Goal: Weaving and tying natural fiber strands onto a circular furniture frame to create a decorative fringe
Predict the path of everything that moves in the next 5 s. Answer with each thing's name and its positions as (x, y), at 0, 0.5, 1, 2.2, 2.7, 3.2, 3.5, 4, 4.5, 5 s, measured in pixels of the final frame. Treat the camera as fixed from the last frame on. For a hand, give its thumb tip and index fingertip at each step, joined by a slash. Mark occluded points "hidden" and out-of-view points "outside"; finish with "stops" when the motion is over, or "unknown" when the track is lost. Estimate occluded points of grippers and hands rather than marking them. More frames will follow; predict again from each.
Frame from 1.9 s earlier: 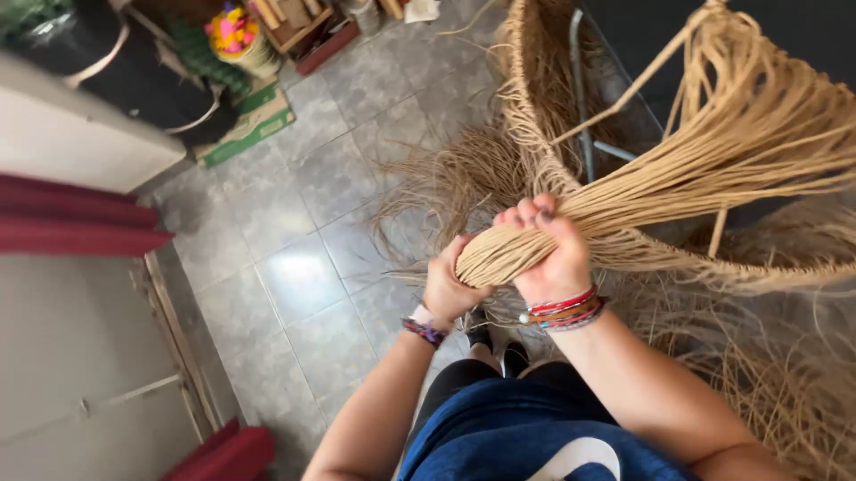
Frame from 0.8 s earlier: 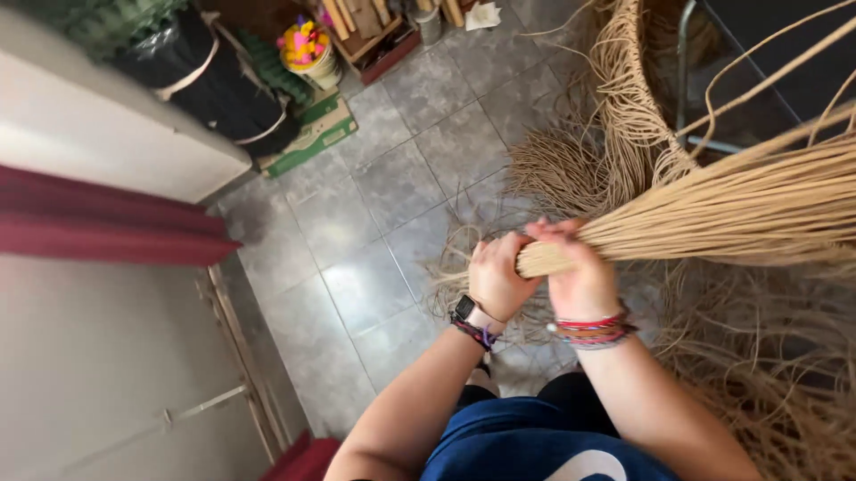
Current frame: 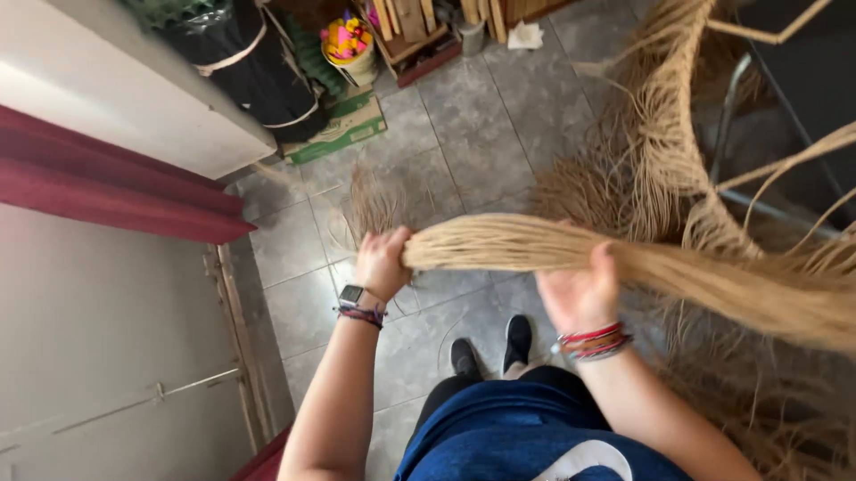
bundle of tan fiber strands: (588, 254) (595, 226) (561, 172) (538, 189) (540, 188) (537, 199) (594, 228) (562, 196) (561, 201) (546, 210)
left hand: (410, 264)/(414, 236) (470, 205)/(475, 188) (428, 82)/(426, 82) (418, 100)/(417, 87) (418, 80)/(423, 71) (372, 133)/(371, 91) (448, 128)/(468, 112) (378, 72)/(389, 76) (376, 95)/(370, 85) (399, 58)/(383, 45)
right hand: (610, 242)/(589, 224) (479, 190)/(480, 183) (515, 67)/(498, 78) (483, 148)/(492, 120) (490, 142)/(501, 122) (491, 153)/(496, 133) (494, 174)/(484, 146) (512, 147)/(512, 121) (513, 155)/(513, 125) (489, 176)/(494, 147)

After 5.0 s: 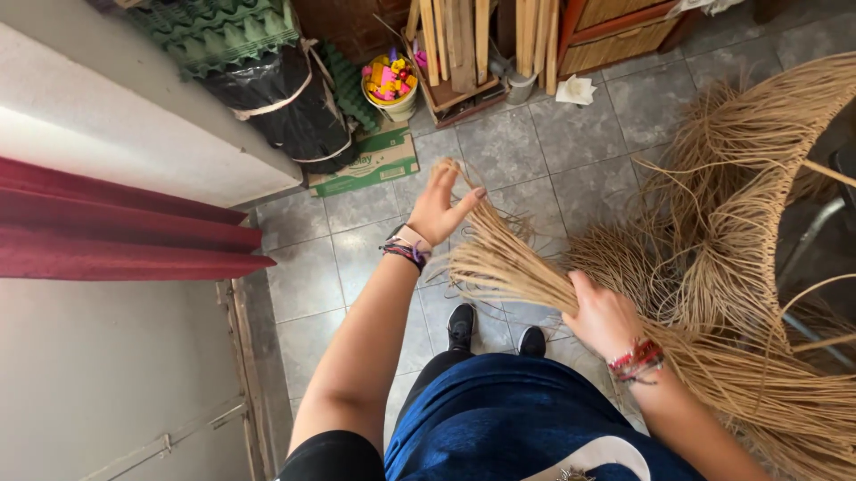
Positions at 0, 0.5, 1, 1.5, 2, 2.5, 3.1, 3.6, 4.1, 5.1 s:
bundle of tan fiber strands: (588, 301) (630, 244) outside stops
circular metal frame with fiber fringe: (816, 227) (816, 227) (816, 227) (816, 227) (816, 227) (816, 227) outside outside outside outside
left hand: (484, 199)/(462, 169) (449, 207)/(445, 194) (575, 314)/(592, 286) outside outside outside outside outside outside outside
right hand: (558, 318)/(567, 284) (603, 234)/(626, 214) (586, 294)/(604, 258) outside outside outside outside outside outside outside

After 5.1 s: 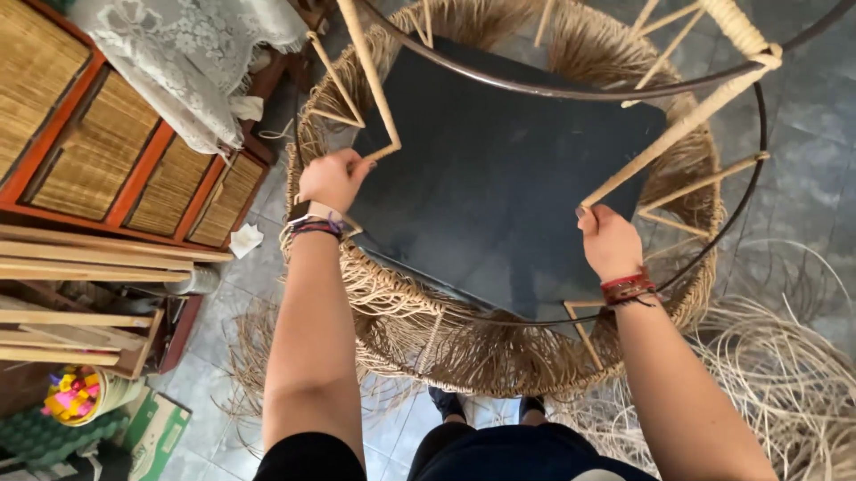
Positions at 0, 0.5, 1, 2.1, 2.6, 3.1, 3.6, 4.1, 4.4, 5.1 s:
circular metal frame with fiber fringe: (506, 180) (503, 175) (505, 182) (510, 213) stops
left hand: (371, 165)/(362, 166) (443, 279)/(453, 272) (485, 296)/(467, 312) (539, 405)/(550, 366) outside outside outside outside outside outside
right hand: (584, 215)/(586, 226) (597, 255)/(608, 245) (606, 261)/(617, 249) (567, 377)/(569, 331) outside outside outside outside outside outside

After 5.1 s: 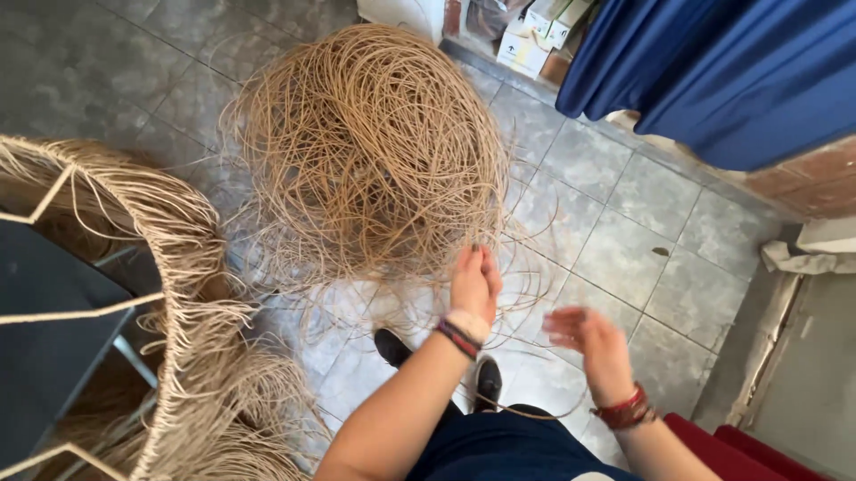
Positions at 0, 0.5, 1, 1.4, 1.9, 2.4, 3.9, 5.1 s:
single long tan fiber strand: (515, 341) (610, 344) (626, 327) (591, 389) (637, 355) (658, 369) (667, 404) (597, 355)
left hand: (485, 254)/(489, 253) (566, 298)/(579, 302) (604, 407)/(619, 404) (556, 298)/(566, 304) (607, 339)/(620, 324) (594, 349)/(611, 344) (557, 309)/(573, 315) (546, 337)/(559, 326)
right hand: (579, 309)/(552, 313) (632, 352)/(610, 364) (606, 268)/(592, 278) (645, 386)/(620, 397) (656, 362)/(644, 379) (659, 368)/(640, 382) (656, 388)/(645, 407) (596, 350)/(574, 359)

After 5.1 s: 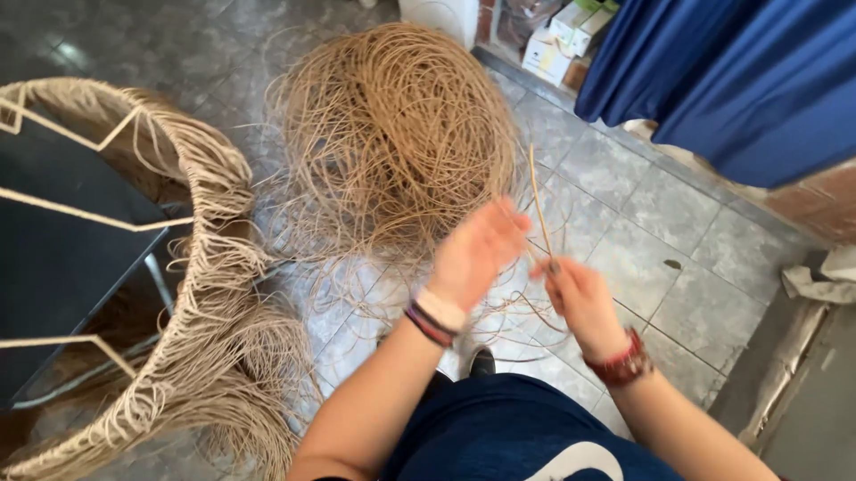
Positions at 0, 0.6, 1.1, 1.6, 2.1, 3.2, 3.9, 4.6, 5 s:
single long tan fiber strand: (550, 261) (546, 238) (502, 270) (543, 250) (531, 282) (374, 260) (199, 289) (91, 341) (42, 297)
left hand: (501, 229)/(513, 221) (533, 308)/(534, 315) (420, 166)/(437, 173) (537, 243)/(531, 229) (523, 273)/(525, 252) (220, 284)/(212, 271) (141, 387)/(144, 368) (90, 358)/(46, 337) (43, 396)/(7, 401)
right hand: (555, 267)/(535, 276) (546, 196)/(522, 198) (554, 287)/(536, 297) (547, 271)/(530, 283) (547, 295)/(542, 305) (512, 236)/(508, 242) (272, 220)/(272, 222) (105, 319)/(118, 318) (60, 260)/(80, 262)

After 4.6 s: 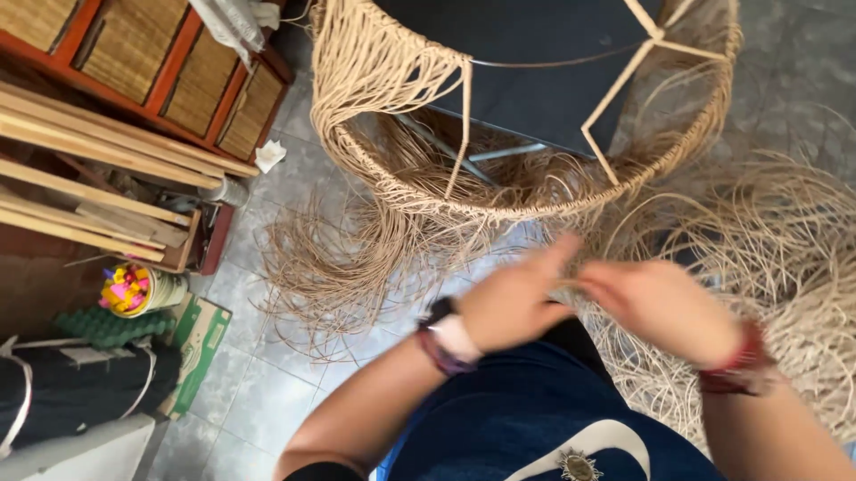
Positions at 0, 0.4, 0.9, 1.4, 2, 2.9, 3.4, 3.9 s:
single long tan fiber strand: (568, 283) (580, 191) (547, 160) (545, 155) (526, 149) (505, 80) (557, 105) (572, 82)
left hand: (559, 300)/(562, 242) (484, 236)/(461, 192) (532, 185)/(492, 157) (558, 171)/(533, 120) (485, 160)/(488, 155) (531, 114)/(515, 67) (563, 135)/(566, 130) (559, 62)/(561, 52)
right hand: (598, 291)/(591, 288) (629, 195)/(620, 200) (597, 146)/(581, 147) (569, 151)/(555, 157) (579, 140)/(575, 154) (538, 69)/(540, 69) (570, 137)/(556, 130) (576, 99)/(572, 104)

